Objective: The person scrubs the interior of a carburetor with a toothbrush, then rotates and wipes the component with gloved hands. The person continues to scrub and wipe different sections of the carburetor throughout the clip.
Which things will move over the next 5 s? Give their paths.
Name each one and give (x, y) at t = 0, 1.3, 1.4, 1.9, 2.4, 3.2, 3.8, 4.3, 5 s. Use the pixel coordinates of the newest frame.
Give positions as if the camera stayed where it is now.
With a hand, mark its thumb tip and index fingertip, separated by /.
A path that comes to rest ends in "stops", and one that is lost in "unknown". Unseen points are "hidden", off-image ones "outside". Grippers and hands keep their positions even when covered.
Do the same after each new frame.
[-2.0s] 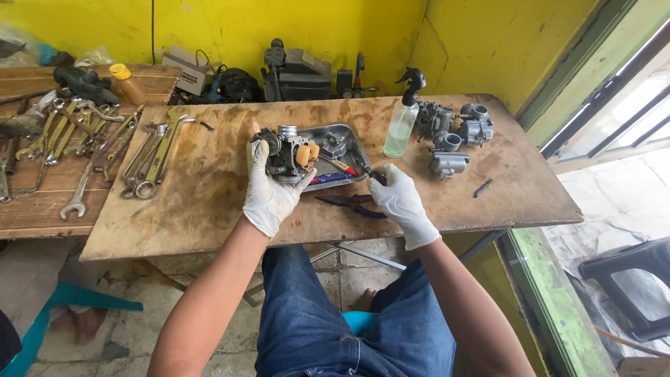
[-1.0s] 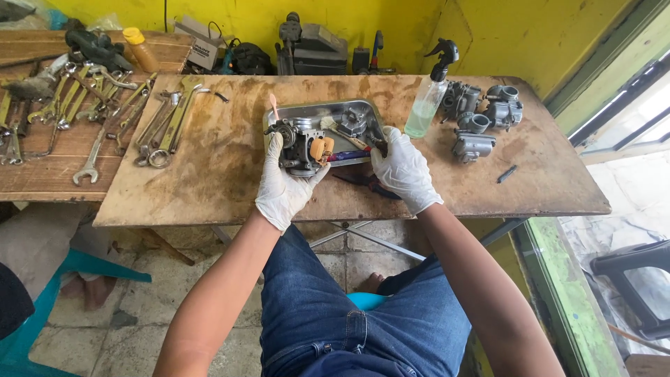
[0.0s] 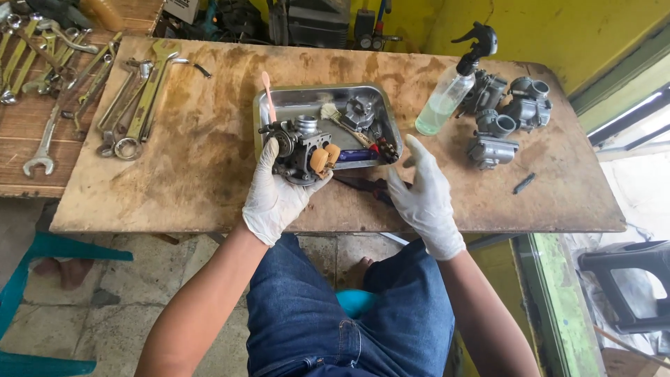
carburetor with orange floats: (300, 150) (277, 140) (273, 142) (254, 154) (260, 110) (269, 105) (270, 105) (264, 103) (301, 97)
left hand: (273, 133)/(295, 133) (246, 134)/(279, 115) (240, 136)/(268, 118) (222, 136)/(250, 132) (230, 87)/(257, 92) (238, 94)/(276, 89) (239, 97)/(275, 88) (233, 94)/(270, 79) (286, 73)/(274, 60)
right hand: (387, 169)/(409, 135) (408, 179)/(419, 139) (408, 179)/(419, 139) (389, 183)/(405, 135) (388, 188)/(402, 137) (393, 187)/(409, 142) (392, 186)/(408, 142) (396, 184)/(412, 142) (392, 195)/(414, 149)

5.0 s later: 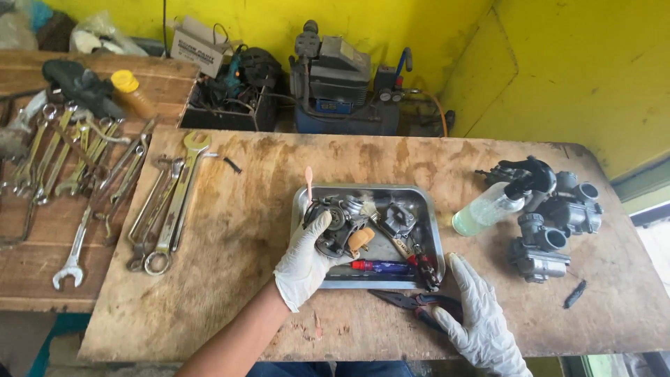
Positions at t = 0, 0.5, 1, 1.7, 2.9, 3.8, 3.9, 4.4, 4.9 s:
carburetor with orange floats: (340, 226) (352, 223) (348, 220) (341, 216) (358, 221) (368, 215) (376, 207) (372, 213) (362, 215)
left hand: (328, 212)/(310, 180) (330, 205)/(346, 204) (321, 199)/(342, 200) (328, 197)/(322, 188) (302, 180)/(318, 168) (284, 175)/(341, 168) (283, 179)/(338, 173) (283, 178)/(335, 172) (350, 206)/(356, 194)
right hand: (433, 311)/(456, 261) (445, 295)/(455, 255) (395, 254)/(396, 250) (377, 253)/(354, 234) (348, 249)/(371, 177) (363, 245)/(396, 172) (362, 243)/(396, 170) (364, 245)/(394, 176) (396, 211)/(389, 172)

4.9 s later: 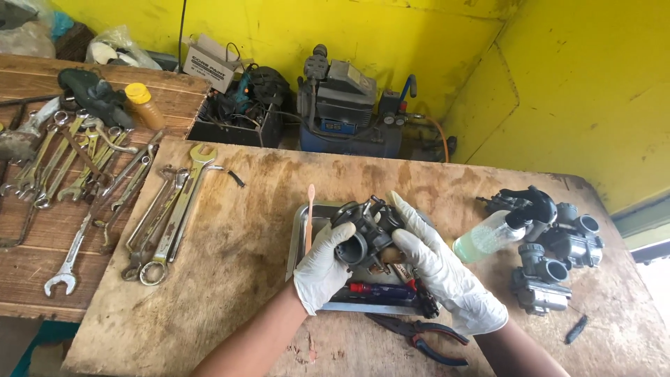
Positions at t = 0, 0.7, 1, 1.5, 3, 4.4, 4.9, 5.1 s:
carburetor with orange floats: (364, 235) (362, 237) (366, 240) (360, 244) (368, 243) (377, 243) (371, 239) (373, 235)
left hand: (352, 225)/(358, 214) (338, 219)/(348, 220) (341, 220)/(355, 224) (333, 218)/(362, 224) (356, 237)/(358, 220) (353, 244)/(365, 207) (366, 247)/(360, 209) (361, 236)/(356, 202)
right hand: (399, 234)/(393, 194) (375, 292)/(384, 241) (374, 268)/(390, 248) (363, 274)/(386, 245) (365, 268)/(384, 206) (376, 255)/(381, 208) (373, 262)/(365, 205) (372, 264)/(362, 203)

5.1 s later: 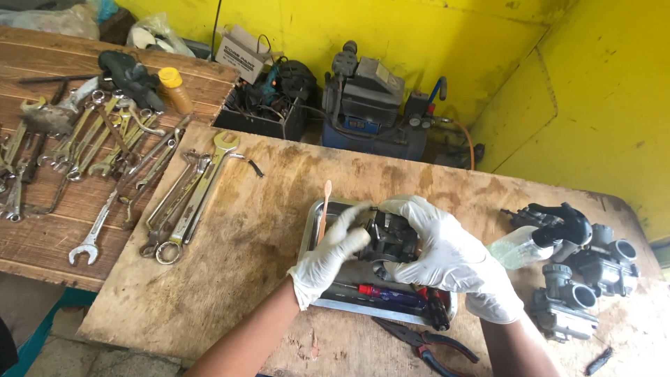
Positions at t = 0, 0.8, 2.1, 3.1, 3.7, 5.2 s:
carburetor with orange floats: (387, 241) (358, 251) (371, 244) (369, 248) (370, 252) (374, 246)
left hand: (375, 240)/(372, 205) (323, 207)/(338, 187) (322, 199)/(336, 183) (313, 201)/(333, 186) (320, 207)/(334, 186) (374, 246)/(368, 206)
right hand: (385, 271)/(379, 207) (353, 277)/(352, 235) (364, 271)/(370, 224) (361, 274)/(366, 229) (361, 273)/(367, 232) (386, 233)/(381, 219)

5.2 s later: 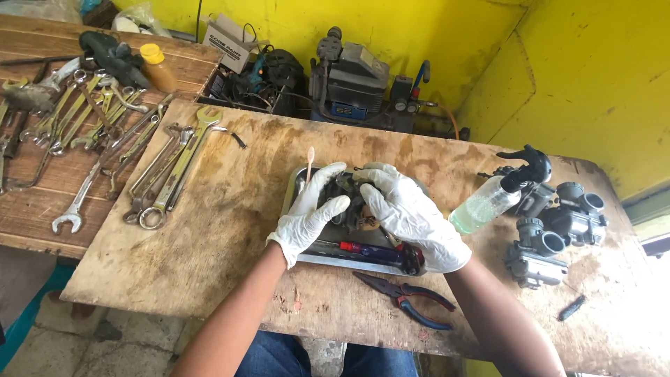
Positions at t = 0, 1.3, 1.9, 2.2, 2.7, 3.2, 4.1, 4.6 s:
left hand: (350, 202)/(345, 165) (356, 207)/(347, 166) (352, 202)/(347, 166) (346, 197)/(343, 165) (326, 179)/(329, 157) (337, 187)/(332, 178) (332, 180)/(332, 167) (326, 175)/(330, 163)
right hand: (361, 186)/(356, 175) (360, 241)/(352, 180) (360, 232)/(355, 188) (361, 235)/(353, 185) (363, 202)/(380, 165) (349, 196)/(356, 196) (351, 192)/(360, 191) (368, 174)/(369, 187)

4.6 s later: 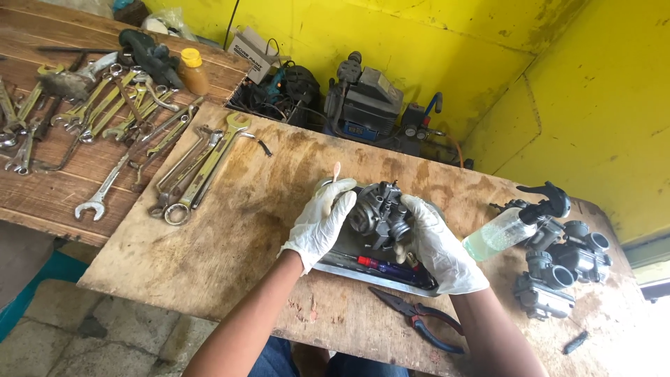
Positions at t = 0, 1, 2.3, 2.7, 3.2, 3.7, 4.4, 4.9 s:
carburetor with orange floats: (379, 215) (384, 214) (366, 216) (367, 213) (362, 207) (354, 200) stops
left hand: (357, 189)/(358, 178) (357, 188)/(357, 178) (363, 222)/(361, 190) (359, 217)/(354, 179) (362, 202)/(365, 176) (362, 190)/(364, 161) (368, 194)/(366, 166) (368, 190)/(365, 166)
right hand: (397, 192)/(394, 205) (402, 195)/(396, 201) (393, 226)/(387, 206) (399, 223)/(390, 201) (394, 233)/(379, 215) (402, 236)/(390, 217) (402, 236)/(391, 222) (399, 239)/(389, 224)

